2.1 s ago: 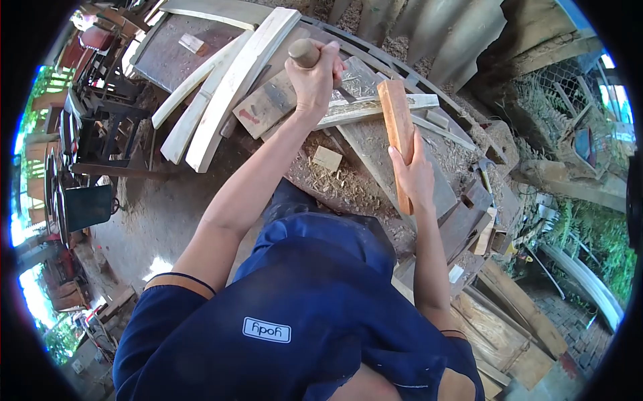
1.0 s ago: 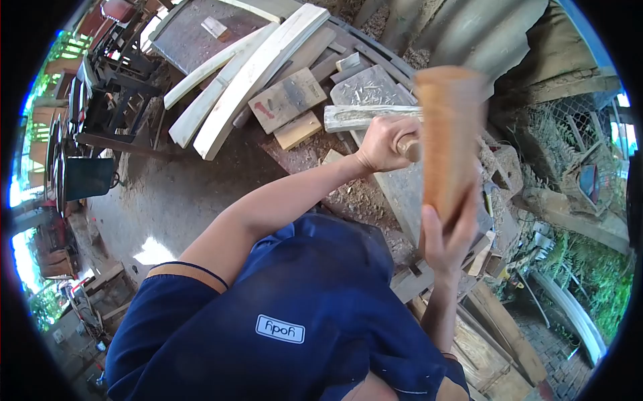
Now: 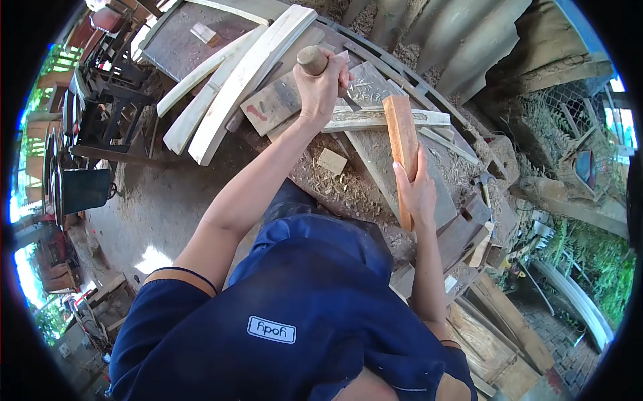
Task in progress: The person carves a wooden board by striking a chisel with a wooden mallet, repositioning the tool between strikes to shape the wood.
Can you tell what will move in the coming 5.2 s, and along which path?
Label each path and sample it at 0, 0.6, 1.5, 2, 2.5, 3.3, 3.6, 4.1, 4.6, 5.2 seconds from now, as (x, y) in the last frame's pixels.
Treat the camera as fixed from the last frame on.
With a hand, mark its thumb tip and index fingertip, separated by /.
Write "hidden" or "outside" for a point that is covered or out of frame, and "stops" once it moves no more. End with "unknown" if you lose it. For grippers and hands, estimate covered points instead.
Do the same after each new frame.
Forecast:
wooden-handled chisel: (332, 80) (350, 79) (360, 83) (315, 82) (332, 67) (356, 64) (360, 67) (368, 84) (347, 85) (318, 99)
brown wooden block mallet: (404, 157) (403, 157) (405, 115) (403, 156) (402, 157) (402, 155) (410, 149) (415, 78) (413, 136) (404, 149)
left hand: (346, 55)/(337, 63) (378, 69)/(368, 77) (396, 82)/(387, 81) (305, 49)/(303, 62) (336, 33)/(322, 36) (381, 45)/(372, 60) (378, 60)/(371, 63) (393, 84)/(384, 73) (363, 63)/(357, 67) (301, 67)/(299, 78)
right hand: (398, 164)/(424, 143) (396, 165)/(423, 145) (402, 146)/(434, 99) (395, 166)/(421, 148) (396, 166)/(421, 151) (395, 166)/(420, 150) (402, 155)/(423, 141) (405, 114)/(435, 51) (407, 145)/(433, 125) (395, 159)/(422, 142)

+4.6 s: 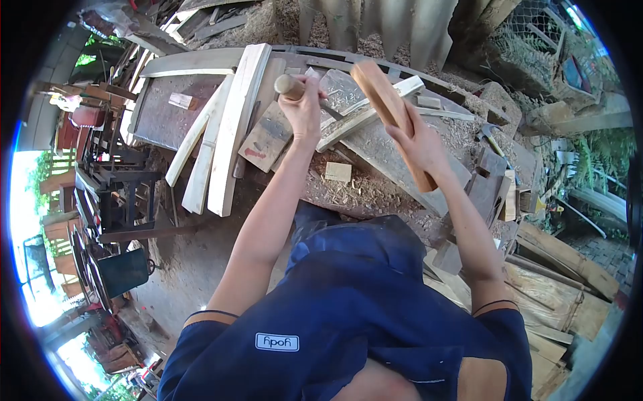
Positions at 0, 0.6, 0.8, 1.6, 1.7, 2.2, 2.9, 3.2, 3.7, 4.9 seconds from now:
wooden-handled chisel: (311, 99) (300, 121) (299, 94) (338, 70) (334, 71) (322, 81) (316, 81) (319, 80) (327, 81) (342, 76)
brown wooden block mallet: (393, 118) (392, 134) (390, 134) (392, 137) (392, 137) (392, 138) (392, 138) (392, 136) (360, 64) (385, 129)
left hand: (315, 75)/(313, 81) (273, 100)/(276, 110) (284, 64)/(285, 74) (356, 50)/(346, 59) (350, 47)/(343, 58) (327, 51)/(322, 61) (315, 50)/(311, 61) (323, 51)/(316, 59) (347, 64)/(332, 67) (363, 63)/(356, 66)
right hand: (390, 129)/(408, 101) (387, 147)/(407, 121) (386, 146)/(406, 120) (390, 150)/(408, 124) (389, 151)/(408, 124) (389, 151)/(409, 125) (389, 150)/(408, 124) (387, 147)/(407, 123) (355, 82)/(360, 36) (379, 142)/(397, 115)

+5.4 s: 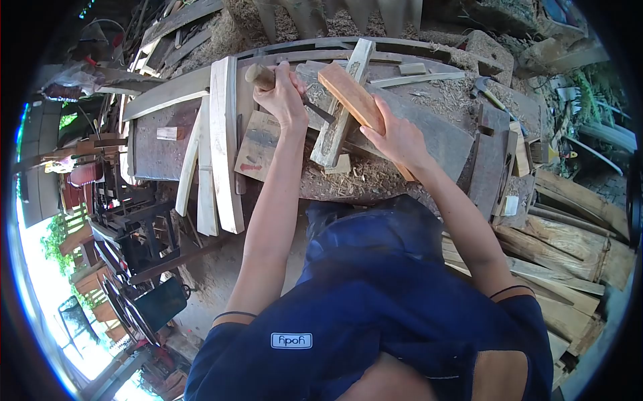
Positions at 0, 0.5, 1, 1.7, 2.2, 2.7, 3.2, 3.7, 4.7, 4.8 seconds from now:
wooden-handled chisel: (291, 94) (286, 93) (293, 84) (310, 72) (292, 83) (291, 92) (288, 97) (287, 96) (317, 74) (318, 68)
brown wooden block mallet: (367, 115) (368, 115) (315, 58) (379, 122) (376, 125) (375, 126) (376, 125) (375, 109) (394, 110) (393, 123)
left hand: (284, 63)/(282, 72) (273, 63)/(271, 74) (316, 57)/(295, 57) (327, 58)/(318, 62) (300, 57)/(292, 62) (291, 63)/(283, 70) (282, 65)/(277, 74) (287, 67)/(281, 76) (334, 54)/(325, 59) (339, 51)/(330, 56)
right hand: (365, 132)/(378, 97) (363, 127)/(376, 95) (311, 80)/(312, 32) (379, 137)/(392, 102) (378, 144)/(390, 109) (376, 144)/(388, 110) (377, 143)/(390, 109) (367, 119)/(385, 80) (387, 119)/(399, 86) (389, 135)/(404, 103)

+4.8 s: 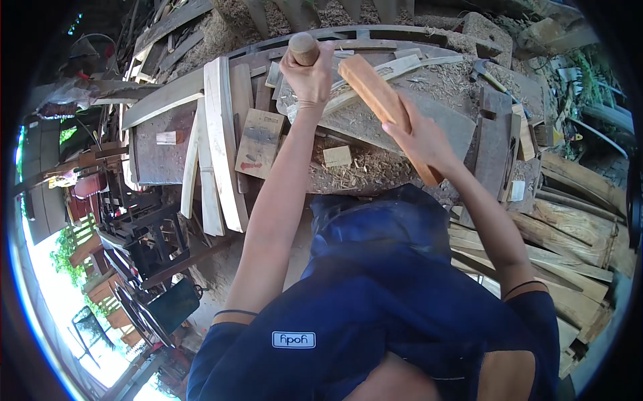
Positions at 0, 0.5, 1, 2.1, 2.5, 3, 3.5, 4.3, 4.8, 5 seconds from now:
wooden-handled chisel: (306, 62) (293, 72) (291, 77) (288, 83) (288, 83) (301, 74) (307, 83) (300, 88) (308, 148) (299, 149)
brown wooden block mallet: (390, 112) (382, 113) (382, 114) (382, 114) (382, 115) (347, 39) (341, 65) (378, 114) (378, 114) (388, 107)
pale board with carved groove: (352, 90) (352, 90) (352, 90) (352, 90) (352, 90) (352, 90) (352, 90) (352, 90) (353, 104) (350, 102)
left hand: (327, 43)/(318, 48) (312, 47)/(301, 54) (291, 42)/(283, 53) (283, 49)/(281, 63) (283, 50)/(280, 62) (319, 54)/(308, 60) (337, 63)/(314, 63) (326, 73)/(316, 75) (330, 151)/(311, 123) (328, 155)/(321, 138)
right hand: (386, 125)/(400, 91) (382, 132)/(395, 96) (384, 133)/(397, 97) (384, 133)/(396, 96) (385, 133)/(396, 97) (334, 57)/outside (343, 90)/(340, 26) (380, 132)/(393, 96) (379, 131)/(393, 96) (385, 126)/(402, 90)

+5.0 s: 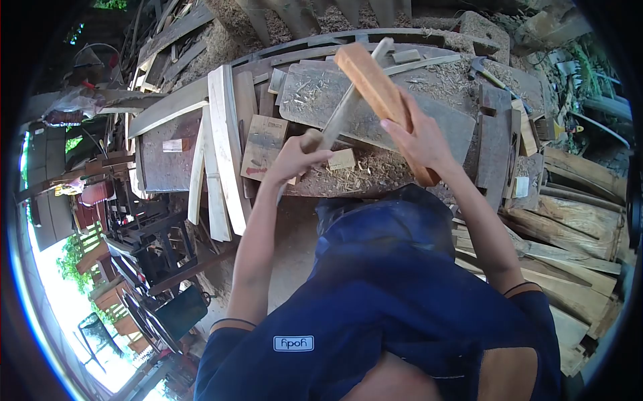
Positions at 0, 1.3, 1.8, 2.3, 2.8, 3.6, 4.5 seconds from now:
wooden-handled chisel: (302, 151) (330, 63) (344, 54) (354, 65) (349, 82) (344, 61) (324, 110)
brown wooden block mallet: (387, 106) (411, 117) (415, 116) (416, 40) (382, 62) (408, 131) (413, 141)
pale board with carved groove: (349, 102) (380, 115) (380, 115) (380, 115) (380, 115) (380, 115) (383, 130)
left hand: (330, 156)/(323, 141) (336, 25)/(330, 42) (370, 38)/(363, 51) (382, 62)/(363, 56) (379, 68)/(352, 53) (372, 52)/(362, 56) (360, 114)/(363, 88)
right hand: (385, 125)/(399, 89) (411, 137)/(430, 103) (415, 136)/(434, 102) (397, 58)/outside (393, 90)/(394, 30) (406, 151)/(421, 115) (409, 155)/(426, 125)

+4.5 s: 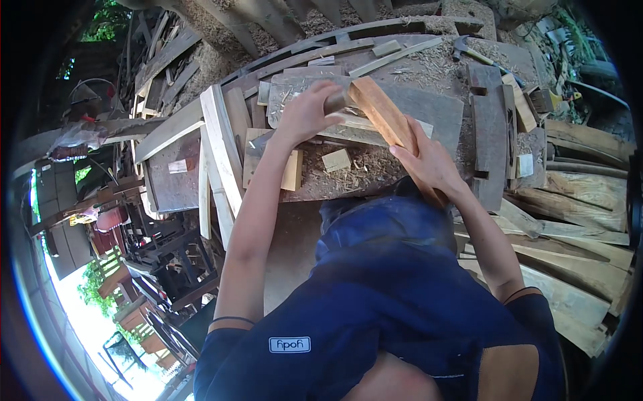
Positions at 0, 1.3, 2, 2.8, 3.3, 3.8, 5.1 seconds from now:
wooden-handled chisel: (304, 116) (312, 53) (319, 66) (295, 64) (305, 61) (318, 74) (312, 61)
brown wooden block mallet: (397, 133) (401, 101) (347, 21) (393, 116) (406, 49) (340, 51) (343, 24)
pale board with carved groove: (362, 127) (351, 101) stops
left hand: (340, 115)/(339, 89) (327, 23)/(320, 40) (349, 53)/(321, 48) (297, 33)/(291, 46) (324, 38)/(320, 51) (344, 59)/(319, 51) (343, 53)/(323, 50)
right hand: (393, 149)/(409, 115) (397, 112)/(409, 83) (338, 52)/outside (389, 130)/(400, 99) outside (353, 77)/(347, 17) (339, 52)/outside

